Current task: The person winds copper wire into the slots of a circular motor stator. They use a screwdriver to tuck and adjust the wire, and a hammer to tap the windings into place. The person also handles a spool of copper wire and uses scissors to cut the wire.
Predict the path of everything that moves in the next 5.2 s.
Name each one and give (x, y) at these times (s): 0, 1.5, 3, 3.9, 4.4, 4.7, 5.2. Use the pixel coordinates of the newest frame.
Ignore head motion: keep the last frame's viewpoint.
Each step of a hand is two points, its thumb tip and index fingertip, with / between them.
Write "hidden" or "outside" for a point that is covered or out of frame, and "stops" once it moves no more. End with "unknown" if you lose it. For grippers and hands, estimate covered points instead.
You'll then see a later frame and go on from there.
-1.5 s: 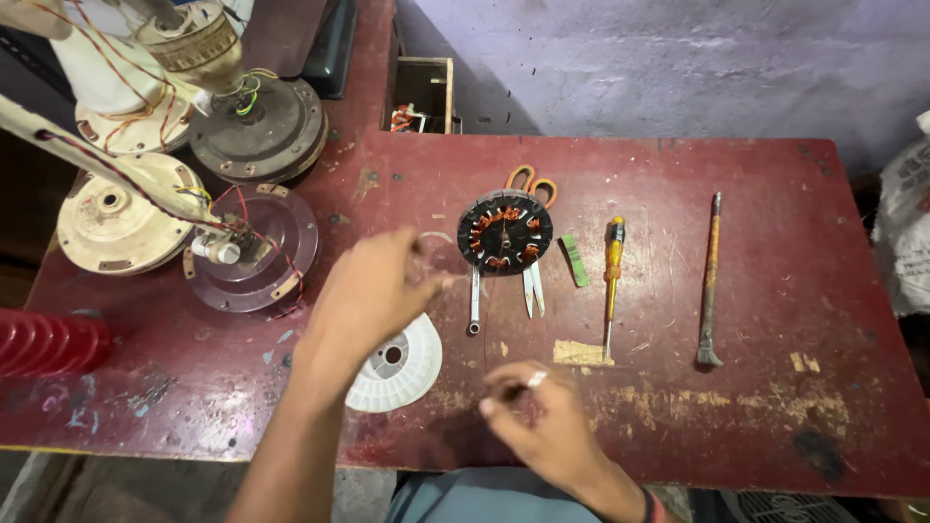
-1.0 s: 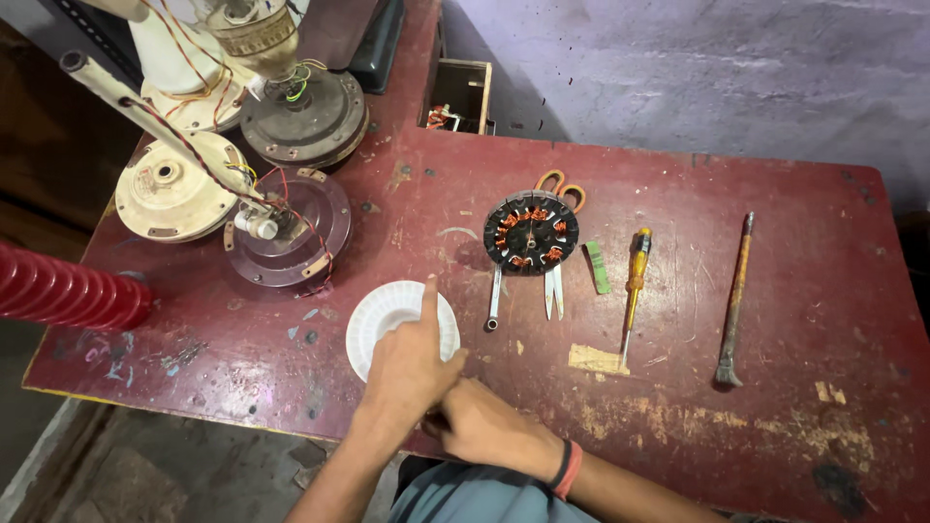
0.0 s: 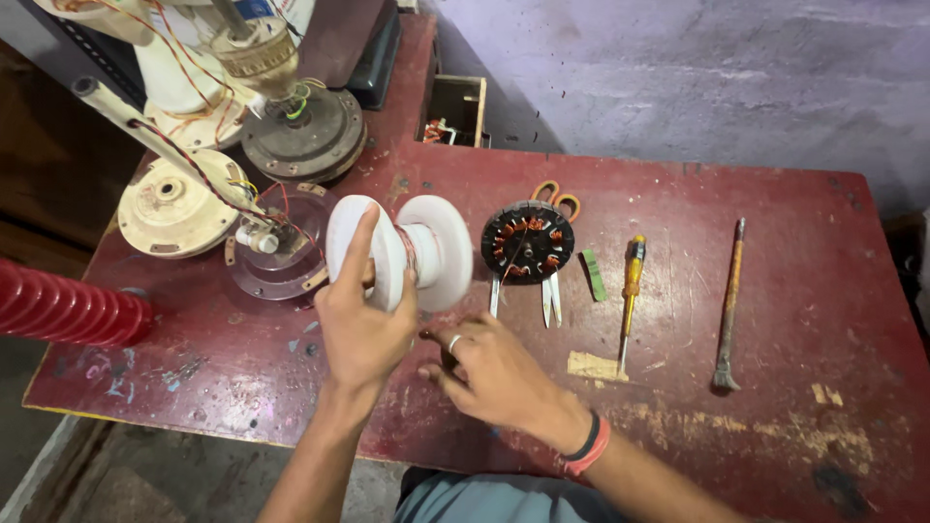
white plastic wire spool: (400, 254) (408, 352) stops
thin copper wire strand: hidden (488, 286) (490, 304) (484, 331) (482, 334) (483, 333) (506, 317)
left hand: (406, 272)/(371, 202) (522, 210)/(532, 199) (526, 259)/(541, 233) (531, 249)/(535, 223) (528, 251)/(533, 223) (530, 247)/(537, 222) (536, 245)/(523, 219)
right hand: (438, 368)/(431, 342) (536, 239)/(543, 205) (529, 243)/(528, 230) (523, 255)/(520, 252) (523, 257)/(520, 250) (527, 257)/(523, 257) (520, 245)/(520, 241)

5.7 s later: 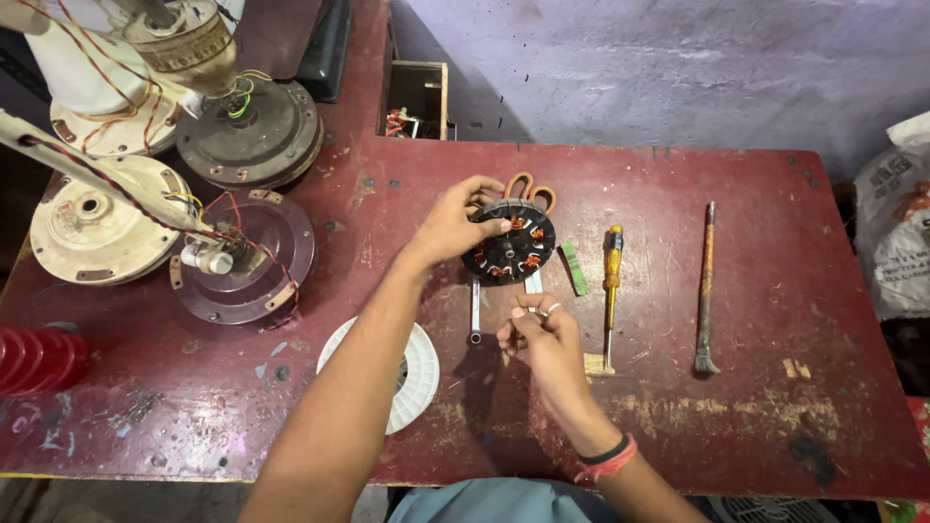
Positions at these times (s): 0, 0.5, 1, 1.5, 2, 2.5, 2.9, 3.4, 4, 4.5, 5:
thin copper wire strand: (507, 302) (500, 316) (494, 330) (496, 326) (488, 333) (490, 311) (486, 327) (487, 330) (489, 334) (479, 336) (478, 311)
left hand: (505, 228)/(501, 193) (504, 224)/(502, 200) (503, 225)/(504, 202) (501, 221)/(505, 198) (501, 224)/(503, 202) (495, 228)/(503, 201) (494, 228)/(500, 203) (489, 226)/(501, 201) (493, 230)/(500, 205) (486, 231)/(501, 200) (486, 228)/(506, 198)
right hand: (516, 308)/(510, 301) (499, 242)/(492, 243) (494, 379)/(484, 383) (515, 231)/(501, 234) (489, 387)/(481, 398) (506, 230)/(495, 236) (483, 391)/(471, 406) (503, 248)/(493, 245) (476, 420)/(468, 419) (494, 264)/(489, 256) (499, 225)/(489, 221)

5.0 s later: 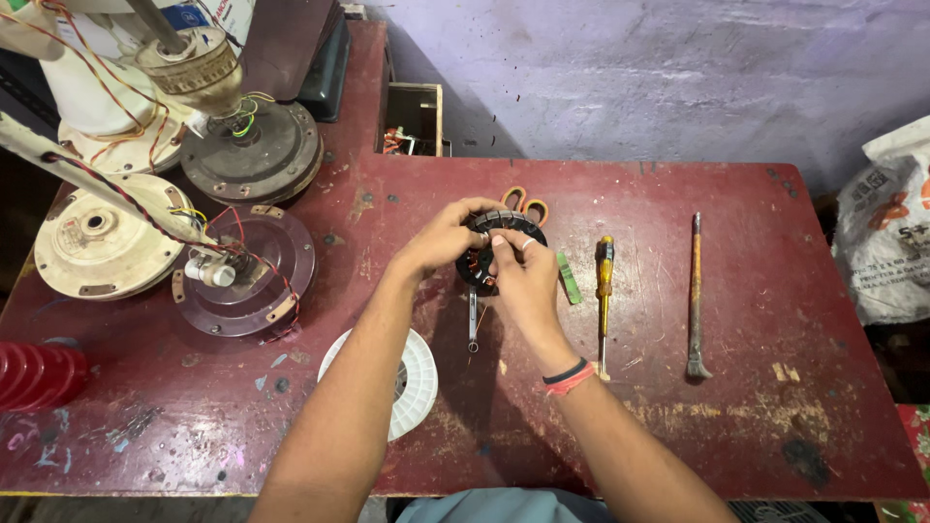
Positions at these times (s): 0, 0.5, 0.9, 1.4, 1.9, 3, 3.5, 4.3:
thin copper wire strand: (478, 323) (471, 328) (466, 331) (480, 343) (479, 352) hidden (500, 338) (501, 278)
left hand: (485, 241)/(503, 212) (483, 240)/(496, 215) (478, 246)/(497, 214) (490, 240)/(479, 221) (491, 242)/(485, 221) (495, 239)/(498, 220) (497, 243)/(497, 222) (493, 238)/(497, 211)
right hand: (497, 238)/(488, 234) (500, 232)/(499, 229) (489, 230)/(488, 215) (489, 262)/(481, 247) (499, 270)/(492, 257) (497, 247)/(486, 251) (502, 395)/(482, 408) (506, 291)/(489, 300)

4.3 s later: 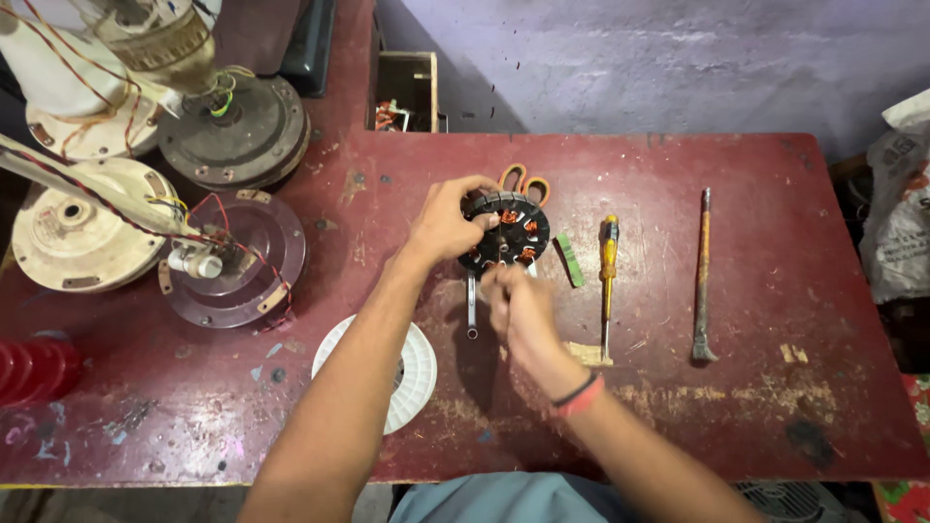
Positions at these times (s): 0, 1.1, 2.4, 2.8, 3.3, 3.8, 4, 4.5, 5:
thin copper wire strand: (498, 263) (490, 342) (478, 337) (475, 334) (485, 367) (473, 363) (467, 359) (463, 361) (495, 253)
left hand: (491, 222)/(495, 193) (493, 222)/(497, 198) (473, 208)/(498, 183) (477, 207)/(496, 175) (472, 204)/(488, 188) (474, 234)/(503, 182) (476, 226)/(503, 179) stops
right hand: (504, 277)/(487, 287) (484, 419)/(477, 431) (492, 230)/(488, 217) (495, 209)/(488, 197) (489, 265)/(481, 256) (511, 252)/(502, 244) (506, 247)/(498, 239) (503, 253)/(496, 247) (510, 284)/(500, 278)

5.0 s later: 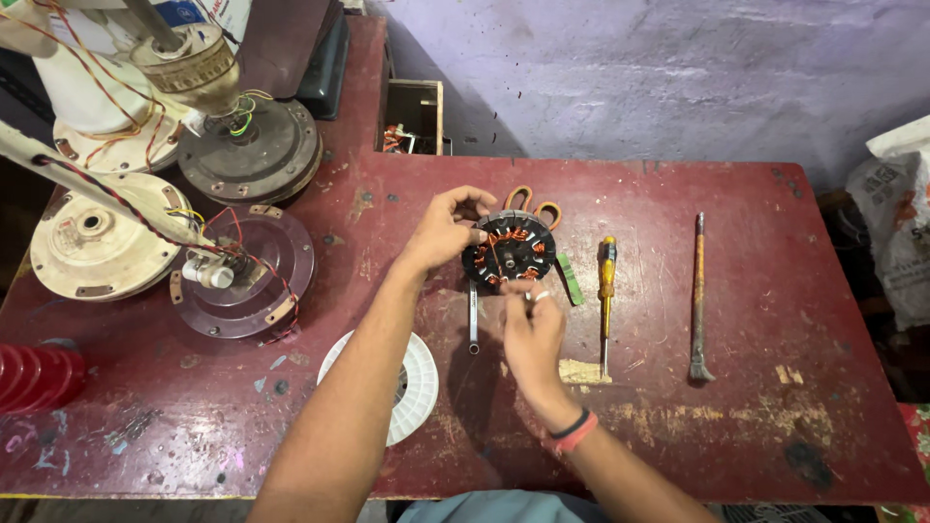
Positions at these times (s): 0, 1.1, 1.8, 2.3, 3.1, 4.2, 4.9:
white plastic wire spool: (385, 386) (385, 386) (385, 386) (385, 386) (385, 386) (392, 335) (465, 276)
black motor stator with copper windings: (509, 251) (518, 252) (511, 243) (513, 245) (515, 250) (534, 253) (534, 253)
thin copper wire strand: (497, 266) hidden (505, 313) (508, 311) (512, 307) hidden hidden
left hand: (482, 238)/(494, 204) (499, 249)/(486, 249) (497, 357)/(502, 361) (447, 484)/(470, 469) (509, 354)/(511, 346) (375, 335)/(349, 273) (416, 263)/(390, 194)
right hand: (511, 295)/(502, 290) (507, 253)/(499, 236) (509, 251)/(505, 241) (508, 252)/(504, 242) (510, 254)/(506, 243) (444, 449)/(447, 414) (418, 327)/(421, 261)

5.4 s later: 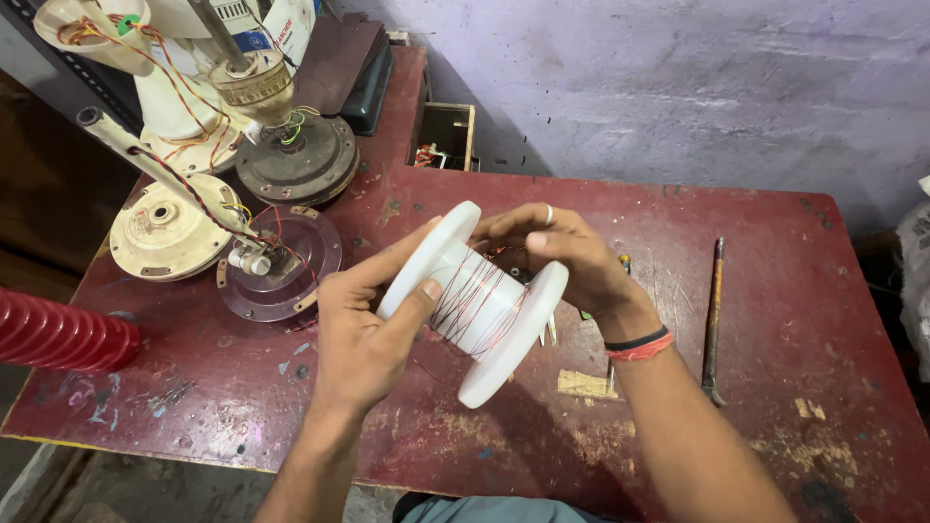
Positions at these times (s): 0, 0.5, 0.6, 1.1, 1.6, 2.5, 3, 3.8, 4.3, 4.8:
white plastic wire spool: (474, 302) (472, 309) (478, 311) (481, 325) (462, 335) (434, 301) (386, 268) (375, 322) (373, 374) (378, 378)
left hand: (435, 283)/(435, 224) (429, 290)/(436, 238) (436, 296)/(443, 240) (436, 309)/(430, 248) (408, 316)/(405, 256) (383, 290)/(374, 233) (365, 284)/(388, 215) (390, 346)/(413, 297) (437, 406)/(413, 354) (506, 260)/(494, 222)
right hand: (532, 240)/(494, 230) (527, 266)/(481, 277) (522, 265)/(478, 277) (504, 299)/(461, 290) (461, 299)/(454, 230) (571, 162)/(569, 161) (485, 283)/(462, 277) (480, 281)/(475, 278) (486, 319)/(489, 313) (495, 324)/(498, 310)

